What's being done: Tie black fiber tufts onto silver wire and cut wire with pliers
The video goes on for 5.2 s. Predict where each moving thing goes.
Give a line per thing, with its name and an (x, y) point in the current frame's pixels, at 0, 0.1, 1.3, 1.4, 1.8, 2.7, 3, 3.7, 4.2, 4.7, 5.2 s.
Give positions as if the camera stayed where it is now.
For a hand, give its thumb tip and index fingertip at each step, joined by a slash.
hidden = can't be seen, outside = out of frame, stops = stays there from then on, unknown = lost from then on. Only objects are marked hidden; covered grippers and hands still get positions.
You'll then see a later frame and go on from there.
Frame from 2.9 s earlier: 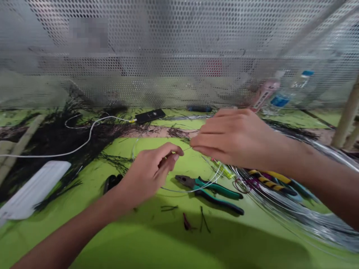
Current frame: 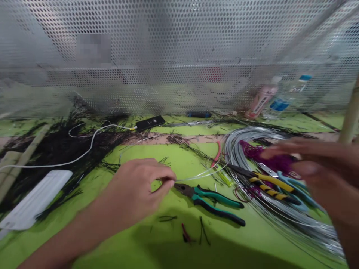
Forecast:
curved silver wire loop: (177, 181) (180, 177) (187, 189) (187, 194) (170, 228) (167, 230) (164, 226) (173, 202) (176, 206) (165, 206) (182, 199)
left hand: (171, 179)/(173, 184) (174, 176)/(176, 181) (183, 188)/(181, 199) (181, 194)/(181, 203) (174, 231)/(187, 235) (162, 240)/(186, 228) (166, 231)/(183, 227) (164, 197)/(168, 204) (169, 201)/(169, 211) (150, 202)/(155, 207) (191, 201)/(189, 212)

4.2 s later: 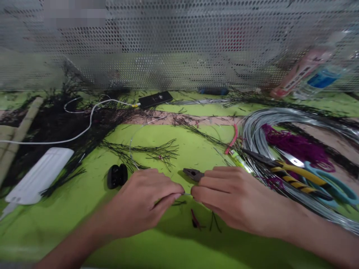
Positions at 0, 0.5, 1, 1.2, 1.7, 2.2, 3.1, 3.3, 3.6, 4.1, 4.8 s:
curved silver wire loop: (186, 194) (174, 194) (194, 187) (194, 188) (195, 192) (192, 198) (194, 168) (193, 169) (191, 163) (200, 173) (201, 197)
left hand: (179, 190)/(178, 199) (157, 189)/(162, 194) (204, 190)/(201, 201) (201, 188)/(200, 200) (189, 190)/(189, 201) (177, 198)/(184, 205) (179, 167)/(181, 166) (179, 168)/(180, 166) (173, 163)/(176, 159) (191, 173)/(193, 175) (191, 195)/(191, 203)
right hand: (204, 193)/(203, 202) (232, 190)/(223, 196) (228, 187)/(223, 193) (233, 186)/(228, 189) (244, 178)/(243, 183) (245, 189)/(245, 186) (279, 141)/(277, 147) (277, 138)/(279, 147) (278, 132)/(288, 143) (281, 132)/(287, 137) (242, 192)/(235, 189)

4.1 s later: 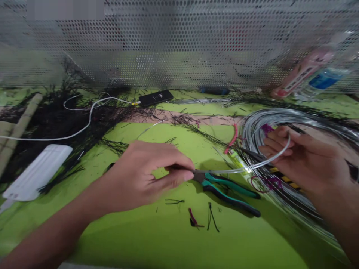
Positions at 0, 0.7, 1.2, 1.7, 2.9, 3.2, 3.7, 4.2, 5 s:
curved silver wire loop: (199, 172) (199, 196) (188, 184) (195, 175) (200, 156) (198, 163) (191, 173) (196, 178) (188, 180)
left hand: (189, 172)/(192, 173) (189, 194)/(189, 202) (182, 185)/(183, 186) (192, 176)/(191, 177) (192, 158)/(197, 162) (193, 161)/(196, 172) (186, 173)/(184, 183) (195, 180)/(198, 186) (188, 180)/(189, 187)
right hand: (281, 132)/(288, 137) (241, 192)/(233, 188) (234, 176)/(230, 178) (234, 165)/(230, 168) (215, 156)/(213, 156) (216, 162)/(211, 163) (218, 164)/(216, 166) (214, 173)/(213, 177) (268, 164)/(266, 164)

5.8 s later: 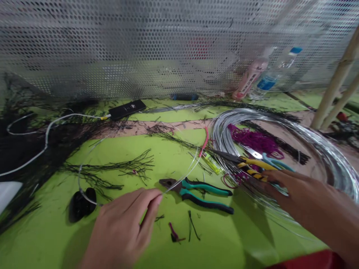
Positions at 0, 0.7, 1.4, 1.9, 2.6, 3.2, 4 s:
curved silver wire loop: (158, 196) (160, 199) (150, 179) (149, 172) (153, 171) (151, 179) (148, 176)
short thin silver tie wire: hidden hidden hidden (124, 140) (147, 165) (148, 171) (147, 171)
left hand: (159, 201)/(161, 202) (158, 202)/(161, 205) (145, 185)/(148, 189) (147, 176)/(150, 186) (150, 173)/(153, 180) (148, 181)/(150, 196) (148, 179)/(151, 190)
right hand: (265, 182)/(258, 172) (236, 166)/(239, 172) (182, 183)/(181, 187) (154, 200)/(157, 198) (159, 215)/(165, 215) (176, 192)/(167, 195) (152, 173)/(153, 182)

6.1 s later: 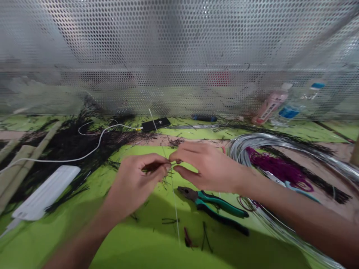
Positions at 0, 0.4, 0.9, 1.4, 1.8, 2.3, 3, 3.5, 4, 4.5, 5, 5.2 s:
curved silver wire loop: (171, 162) (175, 166) (178, 164) (174, 160) (173, 160) (170, 159) (170, 156) (170, 157) (167, 159) (170, 157) (169, 152) (168, 151)
short thin silver tie wire: (170, 166) (176, 170) (179, 159) (172, 156) (172, 155) (169, 156) (169, 153) (170, 153) (167, 157) (171, 152) (169, 149) (169, 148)
left hand: (170, 165)/(172, 169) (174, 169)/(179, 175) (175, 168)/(177, 174) (171, 162)/(171, 174) (172, 161)/(168, 174) (166, 160)/(168, 170) (169, 157)/(169, 169) (170, 159)/(167, 169) (165, 160)/(165, 172) (167, 157)/(166, 168) (165, 154)/(164, 165) (164, 153)/(165, 161)
right hand: (177, 163)/(172, 165) (178, 173)/(178, 171) (177, 164)/(181, 172) (185, 165)/(178, 162) (180, 162)/(179, 164) (181, 163)/(173, 163) (174, 154)/(176, 155) (176, 157)/(179, 166) (173, 168)/(173, 166) (175, 153)/(173, 151) (181, 158)/(172, 155) (178, 154)/(174, 155)

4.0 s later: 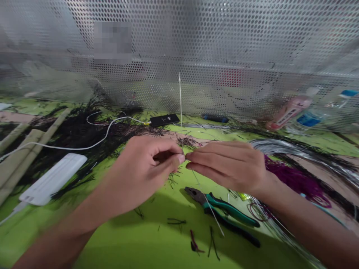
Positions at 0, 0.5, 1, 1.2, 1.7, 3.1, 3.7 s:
curved silver wire loop: (185, 158) (188, 155) (186, 150) (186, 148) (184, 155) (193, 163) (192, 161)
short thin silver tie wire: (185, 155) (189, 150) (186, 146) (187, 145) (187, 153) (195, 166) (195, 161)
left hand: (182, 158)/(182, 171) (184, 155)/(182, 167) (182, 152)/(180, 163) (181, 151)/(181, 159) (182, 153)/(180, 167) (188, 164)/(187, 170) (185, 165)/(184, 168)
right hand: (191, 168)/(191, 166) (192, 151)/(191, 149) (198, 157)/(191, 153) (197, 153)/(191, 153) (191, 156)/(188, 157) (203, 167)/(195, 167) (197, 164)/(194, 167)

